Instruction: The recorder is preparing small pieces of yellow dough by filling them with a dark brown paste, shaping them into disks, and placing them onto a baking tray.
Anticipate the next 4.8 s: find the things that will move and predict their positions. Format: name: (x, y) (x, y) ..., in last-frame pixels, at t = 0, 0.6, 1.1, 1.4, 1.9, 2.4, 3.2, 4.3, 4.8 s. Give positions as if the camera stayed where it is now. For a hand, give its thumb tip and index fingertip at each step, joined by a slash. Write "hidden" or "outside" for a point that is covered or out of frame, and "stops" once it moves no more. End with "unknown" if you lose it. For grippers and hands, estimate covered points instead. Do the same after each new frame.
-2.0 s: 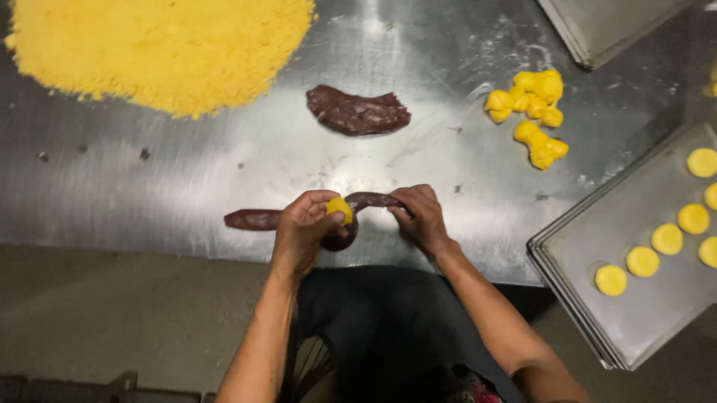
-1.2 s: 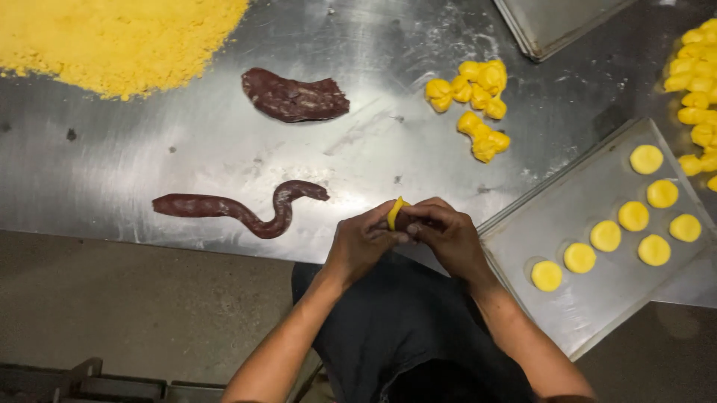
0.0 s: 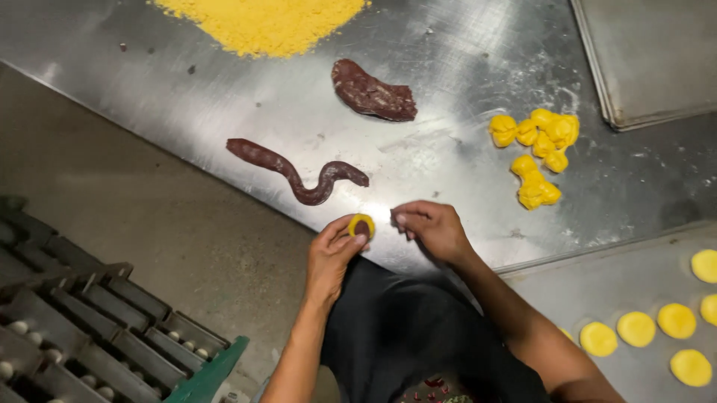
yellow dough piece: (361, 227) (441, 227) (441, 217) (447, 227) hidden hidden (688, 282) (681, 276) (681, 276)
yellow dough piece: (523, 167) (523, 167) (523, 167) (523, 167) (523, 167) (523, 167) (523, 189) (519, 189) (318, 108)
left hand: (362, 238)/(357, 218) (456, 226)/(454, 220) (432, 221)/(448, 204) (414, 238)/(438, 201) (349, 220)/(361, 207) (417, 216)/(427, 209) (525, 203)/(523, 183) (525, 201)/(529, 181) (337, 123)/(326, 91)
right hand: (400, 217)/(395, 214) (459, 243)/(463, 219) (443, 221)/(448, 204) (446, 237)/(443, 225) (448, 204)/(476, 186) (453, 222)/(473, 215) (712, 305)/outside (645, 263)/(680, 249) (483, 197)/(489, 181)

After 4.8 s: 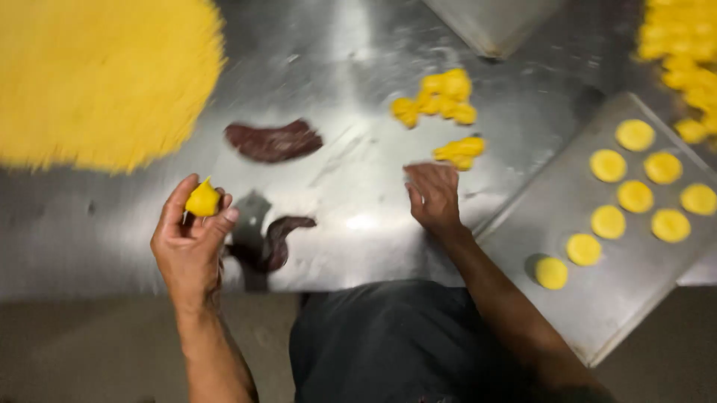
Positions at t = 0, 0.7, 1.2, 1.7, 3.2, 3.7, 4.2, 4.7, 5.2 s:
dark brown paste rope: (269, 255) (260, 258) (241, 261) stops
yellow dough piece: (203, 199) (227, 272) (382, 229) (387, 221) (399, 229) (660, 274) (647, 255) stops
yellow dough piece: (453, 153) (453, 153) (453, 153) (453, 153) (453, 153) (471, 165) (477, 187) (383, 205) (183, 197)
left hand: (226, 207)/(200, 182) (212, 273)/(216, 264) (379, 250)/(377, 220) (393, 232)/(386, 209) (378, 224)/(379, 212) (476, 181)/(480, 142) (482, 198)/(484, 178) (387, 219)/(383, 191) (181, 206)/(170, 187)
right hand: (411, 188)/(407, 172) (305, 233)/(300, 225) (386, 236)/(388, 217) (398, 223)/(395, 208) (388, 231)/(400, 210) (674, 275)/(698, 264) (534, 191)/(541, 171) (451, 169)/(466, 144) (381, 189)/(375, 171)

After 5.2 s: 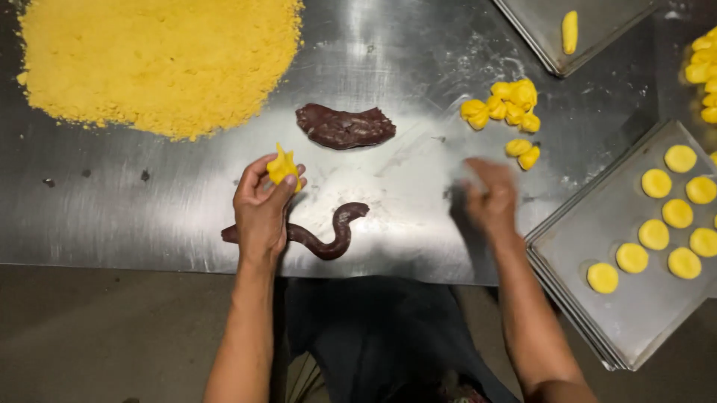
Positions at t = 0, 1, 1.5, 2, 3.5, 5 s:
yellow dough piece: (282, 168) (408, 211) (506, 232) (492, 225) (631, 235) (630, 210)
yellow dough piece: (529, 158) (529, 158) (529, 158) (529, 158) (553, 162) (292, 252)
left hand: (291, 176)/(279, 156) (420, 241)/(402, 203) (495, 236)/(490, 222) (477, 235)/(480, 227) (538, 182)/(535, 160) (296, 251)/(296, 244)
right hand: (467, 184)/(467, 166) (447, 222)/(433, 212) (507, 232)/(498, 221) (488, 232)/(492, 216) (624, 240)/(626, 227) (380, 223)/(375, 214)

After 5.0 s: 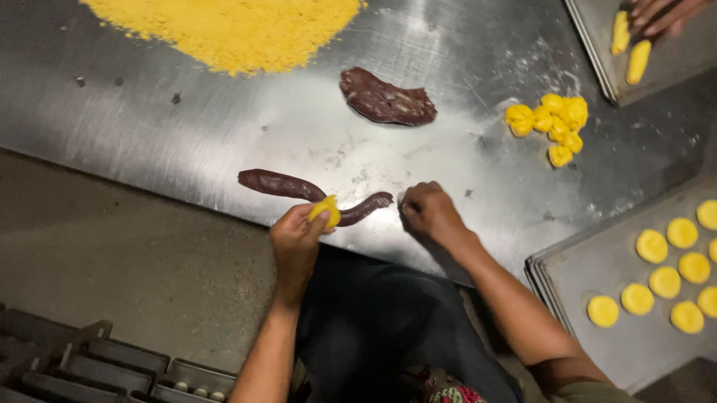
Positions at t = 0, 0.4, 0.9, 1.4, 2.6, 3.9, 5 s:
dark brown paste rope: (314, 195) (314, 195) (314, 195) (314, 195) (314, 195) (310, 213) (302, 207)
yellow dough piece: (325, 212) (485, 222) (511, 239) (513, 227) (522, 302) (650, 357) (650, 357)
yellow dough piece: (560, 156) (560, 156) (560, 156) (560, 156) (560, 156) (260, 262) (509, 228)
left hand: (322, 214)/(321, 207) (489, 249)/(491, 217) (502, 241)/(509, 230) (510, 251)/(519, 215) (538, 203)/(547, 176) (264, 262)/(254, 250) (509, 225)/(508, 217)
right hand: (407, 211)/(406, 200) (492, 238)/(498, 222) (519, 254)/(525, 231) (509, 234)/(518, 224) (526, 303)/(539, 288) (369, 227)/(372, 211) (516, 245)/(521, 220)

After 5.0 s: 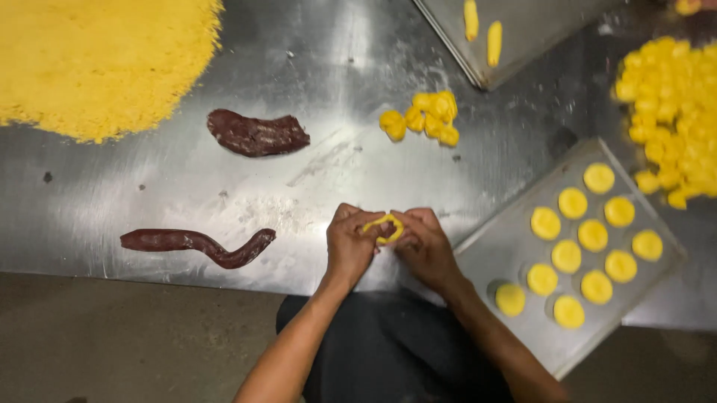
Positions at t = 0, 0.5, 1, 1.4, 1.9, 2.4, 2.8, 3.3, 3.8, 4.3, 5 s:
dark brown paste rope: (205, 244) (205, 244) (205, 244) (205, 244) (205, 244) (205, 244) (205, 244) (232, 242) (214, 256) stops
yellow dough piece: (383, 228) (384, 230) (396, 240) (382, 245) (443, 269) (528, 260) stops
yellow dough piece: (392, 124) (392, 124) (392, 124) (392, 124) (392, 124) (409, 198) (344, 205) (133, 273) (222, 249) (399, 257) (430, 286)
yellow dough piece: hidden hidden hidden hidden hidden (396, 209) (417, 227) (424, 196) stops
left hand: (386, 225)/(385, 217) (381, 258)/(374, 210) (276, 254)/(282, 232) (268, 260)/(275, 243) (407, 157)/(389, 127) (420, 202)/(412, 195) (355, 205)/(345, 197) (139, 274)/(121, 259) (232, 247)/(233, 242) (396, 273)/(405, 245) (410, 295)/(419, 264)
right hand: (398, 243)/(394, 217) (380, 248)/(382, 221) (392, 236)/(400, 219) (367, 200)/(396, 180) (463, 275)/(468, 256) (516, 276)/(534, 259) (418, 233)/(419, 220) (262, 258)/(252, 241) (303, 254)/(301, 252) (411, 259)/(416, 251) (426, 294)/(434, 272)

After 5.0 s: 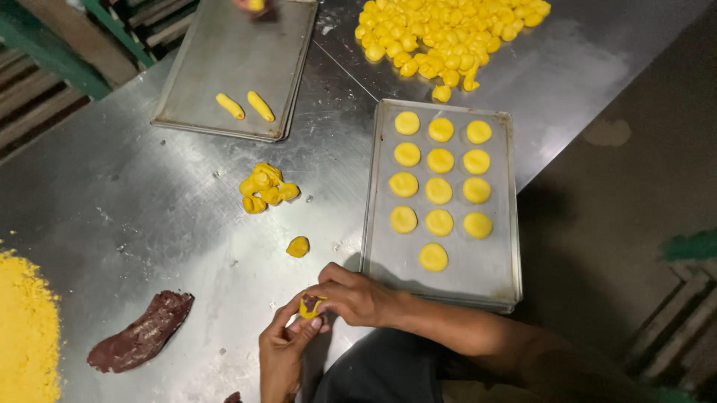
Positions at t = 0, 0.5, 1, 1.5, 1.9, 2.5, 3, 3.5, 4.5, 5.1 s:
dark brown paste rope: (233, 399) (233, 399) (233, 399) (233, 399) (233, 399) (233, 399) (233, 399) outside outside hidden
yellow dough piece: (311, 306) (287, 342) (315, 313) (319, 315) (357, 313) (452, 249) (458, 250) stops
yellow dough piece: (298, 246) (298, 246) (298, 246) (298, 246) (298, 246) (242, 294) outside outside (322, 303) (298, 318)
left hand: (318, 322)/(306, 293) (274, 369)/(275, 336) outside/(216, 387) outside/(200, 394) (275, 293)/(269, 277) (251, 292)/(232, 293) outside outside (319, 303)/(314, 294) (284, 330)/(285, 315)
right hand: (322, 311)/(306, 293) (279, 369)/(267, 345) (311, 327)/(305, 321) (276, 293)/(289, 258) (364, 311)/(363, 298) (440, 271)/(449, 245) outside outside (324, 302)/(321, 290) (302, 329)/(291, 322)

